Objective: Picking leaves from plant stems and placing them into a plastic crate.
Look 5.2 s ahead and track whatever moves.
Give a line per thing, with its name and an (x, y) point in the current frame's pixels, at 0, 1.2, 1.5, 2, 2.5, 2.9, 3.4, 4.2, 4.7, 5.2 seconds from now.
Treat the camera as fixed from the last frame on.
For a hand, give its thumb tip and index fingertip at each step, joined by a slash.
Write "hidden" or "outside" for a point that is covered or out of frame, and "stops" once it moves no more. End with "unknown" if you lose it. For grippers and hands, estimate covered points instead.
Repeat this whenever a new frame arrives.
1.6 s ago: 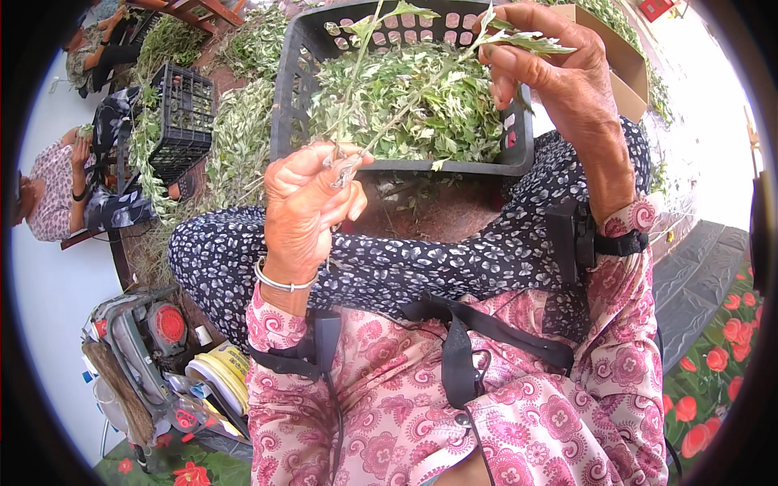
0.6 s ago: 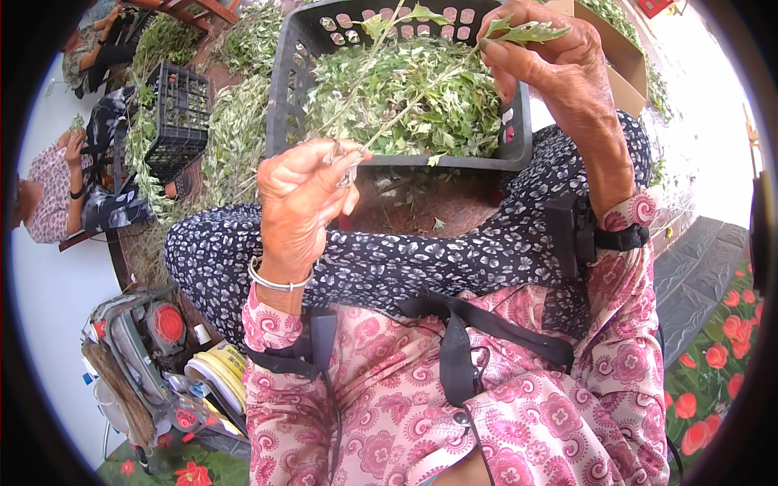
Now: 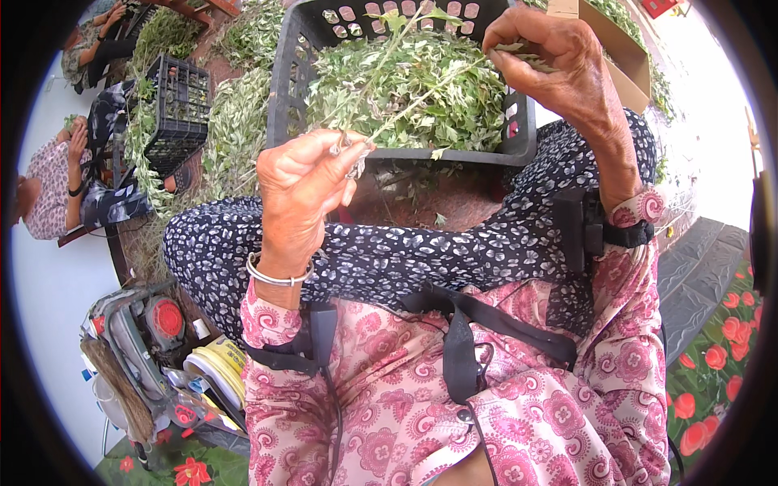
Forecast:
thin herb stems with sparse leaves: (384, 109) (383, 120) (369, 111) (395, 116) (411, 114) (414, 112) (396, 112) (395, 115) (399, 121) (374, 103)
left hand: (357, 150)/(366, 141) (360, 149)/(374, 147) (345, 146)/(354, 142) (369, 152)/(375, 142) (382, 154)/(384, 144) (390, 150)/(394, 139) (372, 148)/(370, 134) (363, 147)/(365, 128) (365, 155)/(378, 135) (347, 142)/(345, 129)
right hand: (501, 53)/(496, 46) (510, 29)/(505, 24) (522, 24)/outside (492, 34)/outside (471, 69)/(462, 47) (485, 41)/(487, 40) (473, 58)/(471, 39) (463, 61)/(458, 53) (462, 84)/(465, 87) (518, 26)/(525, 19)

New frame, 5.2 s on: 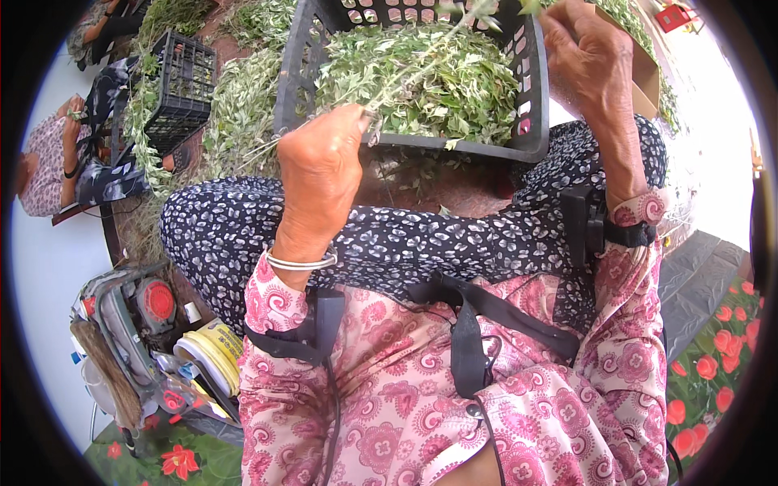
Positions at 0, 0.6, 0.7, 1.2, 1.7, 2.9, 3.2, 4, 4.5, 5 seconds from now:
thin herb stems with sparse leaves: (395, 85) (406, 77) (403, 76) (406, 82) (433, 96) (415, 85) (393, 74) (377, 85) (399, 88) (406, 81)
left hand: (364, 122)/(362, 109) (363, 120)/(364, 109) (363, 120)/(360, 108) (370, 124)/(375, 121) (389, 135)/(392, 143) (361, 122)/(371, 146) (345, 117)/(360, 140) (347, 118)/(344, 142) (360, 129)/(337, 152) (359, 129)/(351, 153)
right hand: (545, 24)/(552, 18) (528, 23)/(519, 11) (520, 32)/(512, 16) (527, 31)/(512, 18) (535, 22)/(522, 25) (556, 34)/(537, 24) (558, 38)/(536, 37) (551, 22)/outside (560, 35)/outside (565, 35)/outside

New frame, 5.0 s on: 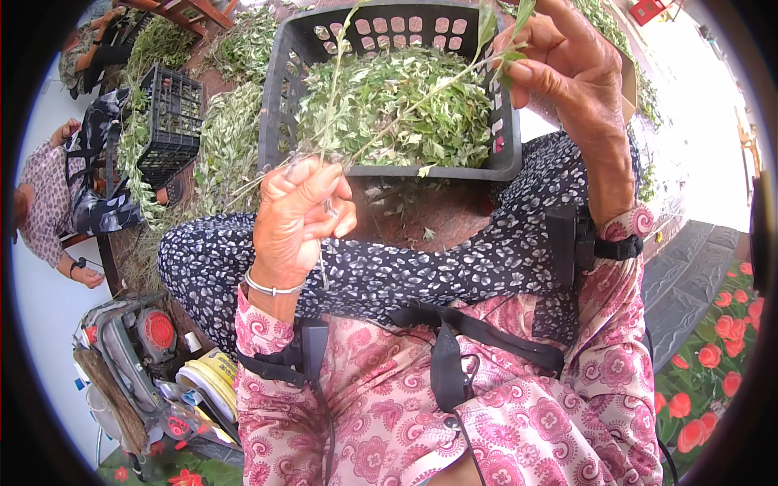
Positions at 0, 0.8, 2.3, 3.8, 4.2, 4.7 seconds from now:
thin herb stems with sparse leaves: (362, 128) (364, 129) (365, 135) (146, 351) hidden hidden
left hand: (328, 172)/(323, 194) (334, 173)/(331, 196) (324, 170)/(335, 191) (113, 331)/(111, 326) (234, 342)/(233, 341) (232, 171)/(222, 151)
right hand: (510, 61)/outside (501, 80)/(491, 12) (511, 66)/(494, 75) (478, 101)/(464, 75) (474, 105)/(461, 82) (468, 109)/(453, 90)

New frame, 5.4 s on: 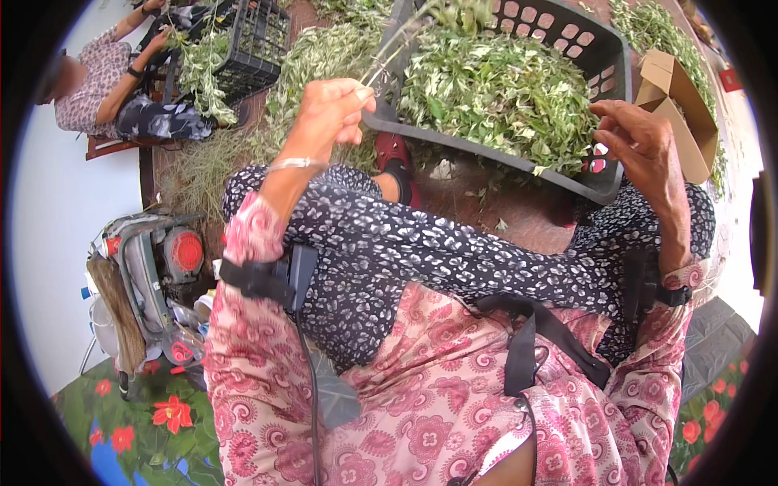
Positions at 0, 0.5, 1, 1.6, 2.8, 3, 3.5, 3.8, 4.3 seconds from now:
pair of leafy herb stems: (407, 36) (579, 78) (574, 80) (546, 66) (528, 72) (541, 68) (546, 68) (552, 71) (551, 75)
left hand: (367, 88)/(371, 108) (554, 131)/(554, 165) (547, 59)/(557, 65) (556, 63)/(560, 62) (534, 39)/(529, 55) (555, 64)/(564, 80) (565, 89)/(566, 106) (566, 95)/(562, 114) (570, 95)/(567, 116)
right hand: (603, 134)/(599, 111) (588, 119)/(569, 103) (578, 109)/(590, 143) (544, 147)/(559, 167) (587, 103)/(585, 132) (583, 100)/(583, 122) (639, 76)/(635, 61) (680, 78)/(650, 42) (620, 79)/(611, 105)

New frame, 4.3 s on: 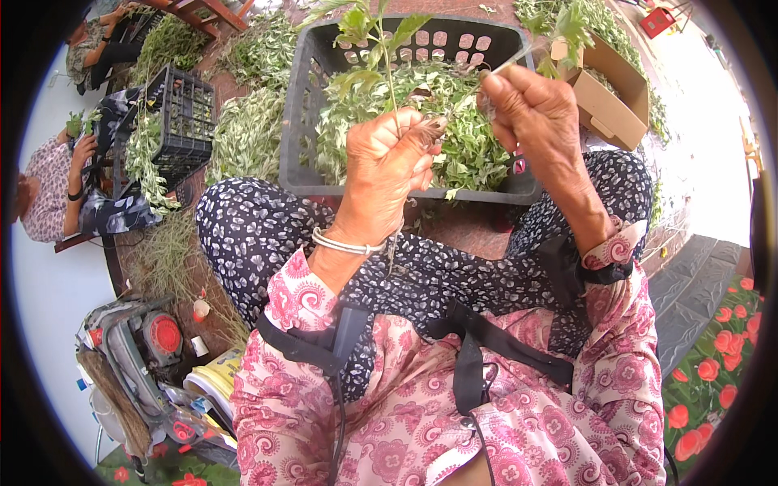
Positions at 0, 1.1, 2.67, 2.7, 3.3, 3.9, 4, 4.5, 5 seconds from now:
pair of leafy herb stems: (425, 100) (419, 106) (430, 107) (430, 106) (428, 107) (427, 113) stops
left hand: (430, 120)/(436, 140) (434, 123)/(436, 136) (445, 119)/(450, 132) (445, 119)/(449, 134) (446, 113)/(450, 131) (445, 116)/(450, 128) (444, 117)/(449, 129) (449, 113)/(450, 112) (452, 117)/(454, 118)
right hand: (482, 80)/(483, 109) (468, 121)/(475, 72) (486, 96)/(480, 71) (488, 94)/(481, 67) (474, 109)/(478, 107) (475, 141)/(479, 134) (475, 144)/(481, 135) (474, 146)/(477, 141) (475, 153)/(475, 150)

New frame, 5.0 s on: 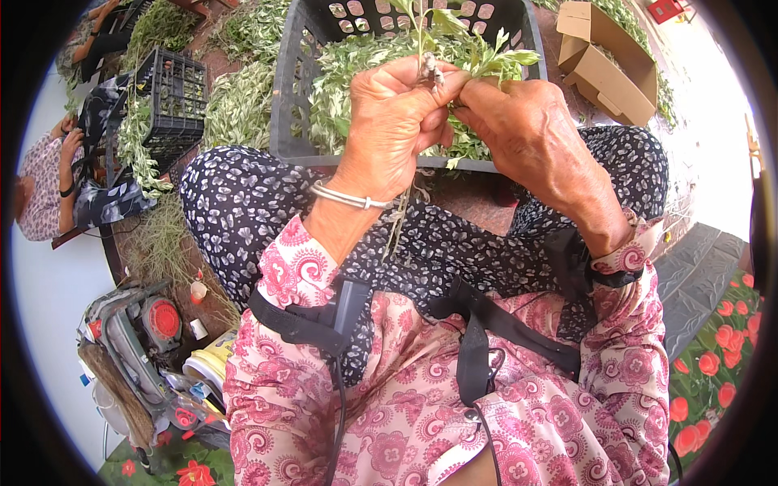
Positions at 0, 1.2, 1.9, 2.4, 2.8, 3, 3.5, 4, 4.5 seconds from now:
pair of leafy herb stems: (435, 75) (403, 84) (433, 91) (428, 90) (428, 92) (425, 92) (401, 107) (392, 108) (440, 115)
left hand: (460, 76)/(461, 78) (428, 63)/(423, 70) (461, 84)/(455, 83) (447, 70)/(454, 76) (441, 66)/(447, 67) (436, 64)/(442, 70) (408, 46)/(404, 61) (404, 47)/(417, 64) (457, 65)/(476, 94)
right hand: (484, 118)/(485, 114) (500, 92)/(503, 70) (475, 54)/(476, 63) (480, 63)/(473, 61) (466, 83)/(460, 68) (461, 98)/(460, 83) (504, 117)/(493, 106) (528, 52)/(532, 16) (488, 77)/(477, 66)

